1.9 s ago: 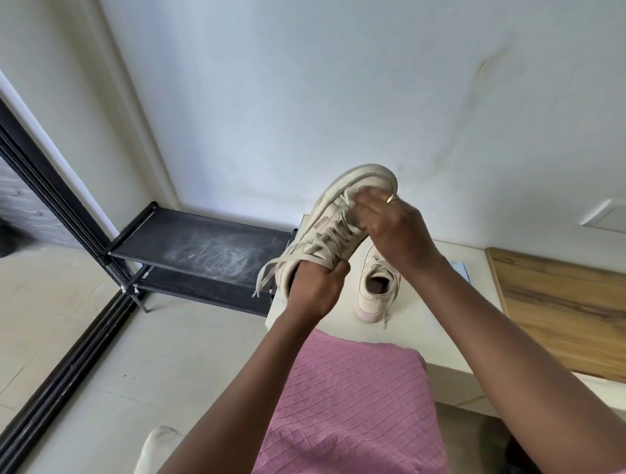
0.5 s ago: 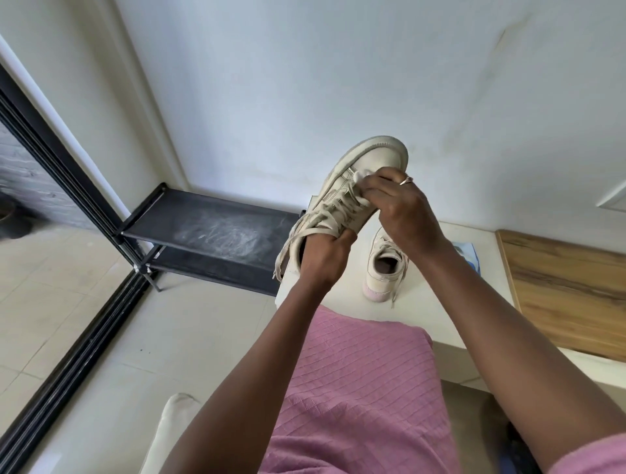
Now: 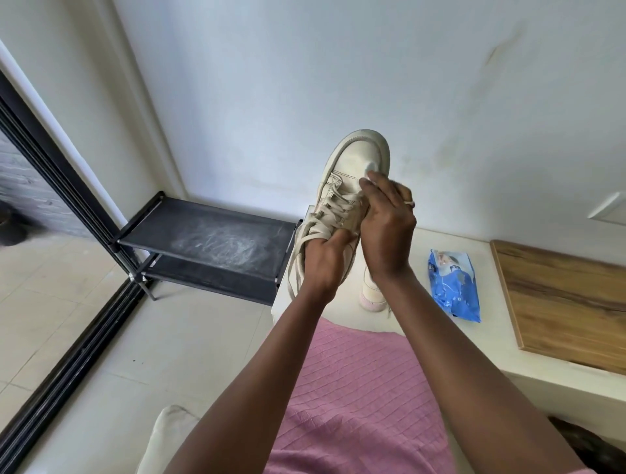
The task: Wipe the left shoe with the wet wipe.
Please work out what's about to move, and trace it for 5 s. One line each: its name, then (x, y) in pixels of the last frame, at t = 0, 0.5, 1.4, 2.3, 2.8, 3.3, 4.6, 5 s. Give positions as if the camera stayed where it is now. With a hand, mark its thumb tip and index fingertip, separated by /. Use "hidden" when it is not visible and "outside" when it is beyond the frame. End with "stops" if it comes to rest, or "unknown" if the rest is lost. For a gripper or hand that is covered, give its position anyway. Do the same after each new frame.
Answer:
cream and pink sneaker: (341, 201) (345, 227) (349, 244) (331, 239) (336, 240) (336, 248) (343, 249) (350, 248)
white wet wipe: (370, 170) (360, 174) (358, 187) (342, 211) (345, 203) (346, 218) (357, 241) (361, 197)
left hand: (355, 232)/(359, 215) (348, 243)/(362, 239) (340, 258)/(348, 247) (320, 247)/(338, 234) (322, 248)/(339, 237) (321, 251)/(338, 239) (326, 259)/(338, 244) (334, 257)/(348, 245)
right hand: (378, 195)/(365, 181) (362, 195)/(352, 187) (363, 196)/(356, 188) (353, 232)/(342, 209) (356, 209)/(353, 204) (356, 220)/(341, 216) (377, 218)/(369, 223) (381, 198)/(366, 193)

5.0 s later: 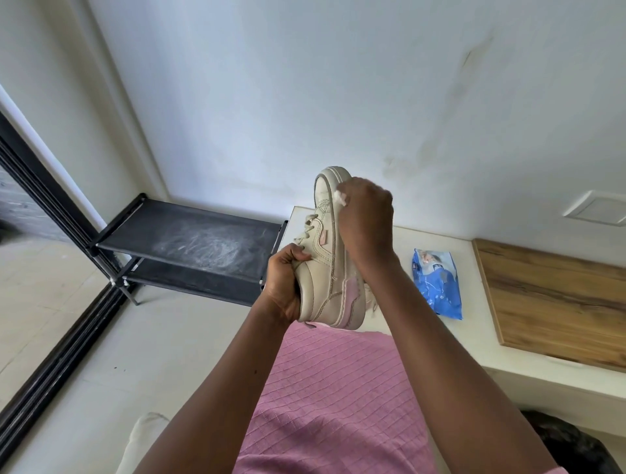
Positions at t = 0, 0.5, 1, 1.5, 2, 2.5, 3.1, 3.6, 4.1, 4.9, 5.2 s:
cream and pink sneaker: (329, 248) (326, 243) (342, 244) (339, 244) (338, 249) (335, 244) (328, 242) (331, 233) (331, 228) (330, 239) (325, 237)
white wet wipe: (339, 197) (338, 252) (354, 208) (339, 237) (333, 243) (318, 272) (323, 275) (316, 276) (304, 261) (343, 229) (334, 262)
left hand: (312, 258)/(327, 246) (311, 250)/(331, 242) (325, 234)/(351, 238) (289, 216)/(349, 227) (294, 215)/(355, 230) (308, 220)/(358, 242) (298, 219)/(351, 230) (297, 213)/(343, 224) (296, 210)/(344, 231) (299, 215)/(344, 223) (293, 216)/(335, 225)
right hand: (359, 199)/(344, 193) (352, 254)/(340, 243) (370, 213)/(354, 206) (358, 252)/(339, 239) (351, 242)/(332, 238) (342, 270)/(323, 270) (344, 284)/(329, 276) (342, 276)/(324, 276) (322, 261)/(308, 262) (349, 226)/(346, 231) (336, 260)/(337, 268)

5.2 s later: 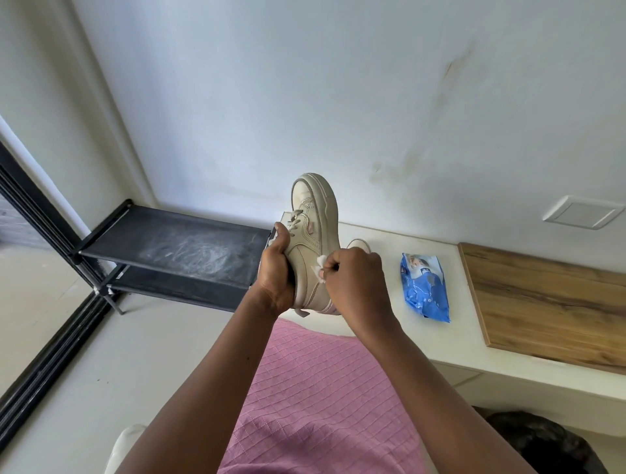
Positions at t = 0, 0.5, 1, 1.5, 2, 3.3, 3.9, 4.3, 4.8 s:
cream and pink sneaker: (313, 241) (320, 241) (307, 232) (308, 236) (321, 241) (322, 252) (298, 236) (290, 237) (295, 234)
white wet wipe: (322, 266) (331, 207) (293, 264) (287, 284) (338, 187) (347, 165) (316, 233) (304, 265) (286, 245)
left hand: (281, 221)/(323, 230) (290, 218)/(333, 226) (267, 212)/(323, 220) (287, 220)/(324, 231) (309, 258)/(327, 243) (302, 276)/(324, 260) (281, 253)/(304, 232) (276, 250)/(305, 233) (277, 213)/(331, 233)
right hand: (324, 264)/(325, 273) (339, 206)/(332, 202) (307, 289)/(297, 284) (304, 287)/(293, 290) (343, 188)/(339, 190) (355, 161)/(348, 158) (325, 234)/(312, 232) (323, 260)/(308, 268) (299, 246)/(289, 250)

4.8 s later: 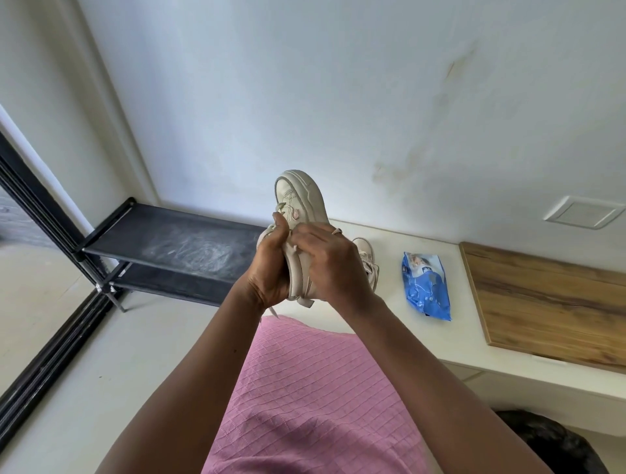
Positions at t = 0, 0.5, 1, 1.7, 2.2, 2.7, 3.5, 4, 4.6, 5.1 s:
cream and pink sneaker: (299, 230) (302, 237) (291, 232) (286, 218) (277, 221) (288, 219) (280, 219) (289, 221) (293, 229) (296, 223)
white wet wipe: (291, 240) (312, 227) (307, 264) (316, 233) (303, 254) (285, 258) (304, 254) (311, 218) (297, 236) (283, 254)
left hand: (281, 209)/(335, 229) (300, 232)/(322, 228) (291, 225)/(312, 230) (283, 244)/(297, 227) (288, 240)/(304, 229) (290, 238)/(312, 229) (285, 238)/(303, 223) (293, 241)/(311, 231) (290, 197)/(335, 229) (289, 209)/(317, 216)
right hand: (304, 241)/(293, 246) (321, 229)/(309, 226) (317, 274)/(305, 254) (326, 234)/(317, 235) (314, 271)/(298, 255) (301, 267)/(287, 259) (316, 272)/(304, 263) (320, 218)/(309, 217) (308, 247)/(295, 239) (306, 259)/(286, 251)

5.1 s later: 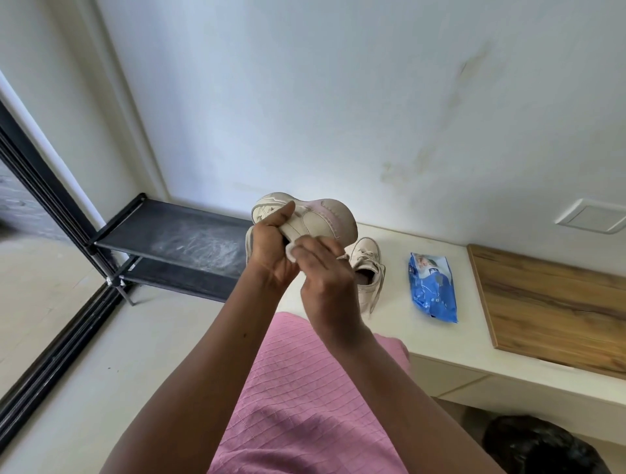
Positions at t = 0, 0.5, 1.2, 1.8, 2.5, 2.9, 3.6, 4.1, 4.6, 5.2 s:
cream and pink sneaker: (304, 221) (294, 217) (286, 214) (318, 219) (330, 222) (335, 224) (335, 232) (338, 245) (348, 273) (341, 302)
white wet wipe: (291, 251) (316, 226) (330, 236) (336, 207) (342, 211) (328, 241) (354, 243) (370, 200) (387, 212) (360, 269)
left hand: (298, 207)/(326, 214) (297, 208)/(323, 215) (284, 197)/(308, 207) (327, 268)/(331, 256) (335, 283)/(344, 274) (334, 286)/(346, 277) (334, 285)/(356, 263) (328, 287)/(346, 267) (365, 291)/(368, 286) (339, 264)/(368, 277)
right hand: (314, 257)/(295, 248) (330, 251)/(320, 238) (344, 238)/(332, 239) (345, 206)/(338, 200) (348, 215)/(342, 204) (345, 238)/(337, 235) (363, 250)/(356, 241) (378, 202)/(367, 201) (388, 211)/(384, 209) (373, 268)/(359, 266)

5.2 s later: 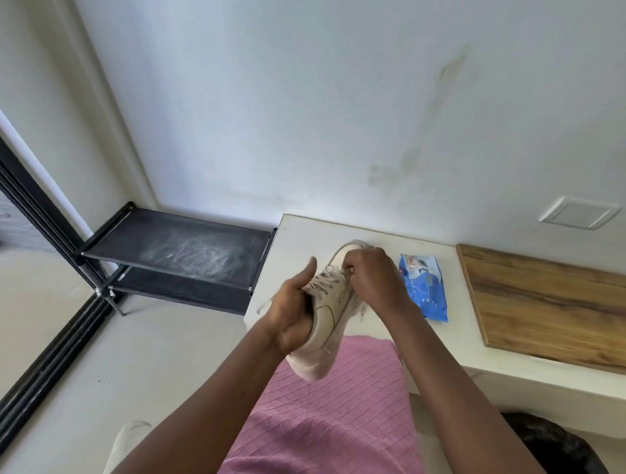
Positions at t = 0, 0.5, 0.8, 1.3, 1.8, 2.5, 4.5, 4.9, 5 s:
cream and pink sneaker: (329, 305) (324, 286) (319, 278) (312, 245) (305, 238) (305, 229) hidden hidden hidden
white wet wipe: (347, 271) (343, 250) (330, 261) (311, 240) (335, 222) (322, 220) hidden (321, 208) hidden
left hand: (325, 267)/(355, 278) (306, 277)/(336, 268) (315, 299)/(334, 274) (284, 247)/(341, 247) (287, 253)/(343, 261) (316, 243)/(334, 269) unknown
right hand: (360, 269)/(347, 268) (357, 265)/(341, 257) (352, 268)/(339, 272) (326, 243)/(310, 240) (358, 237)/(333, 227) (338, 222)/(326, 218) unknown

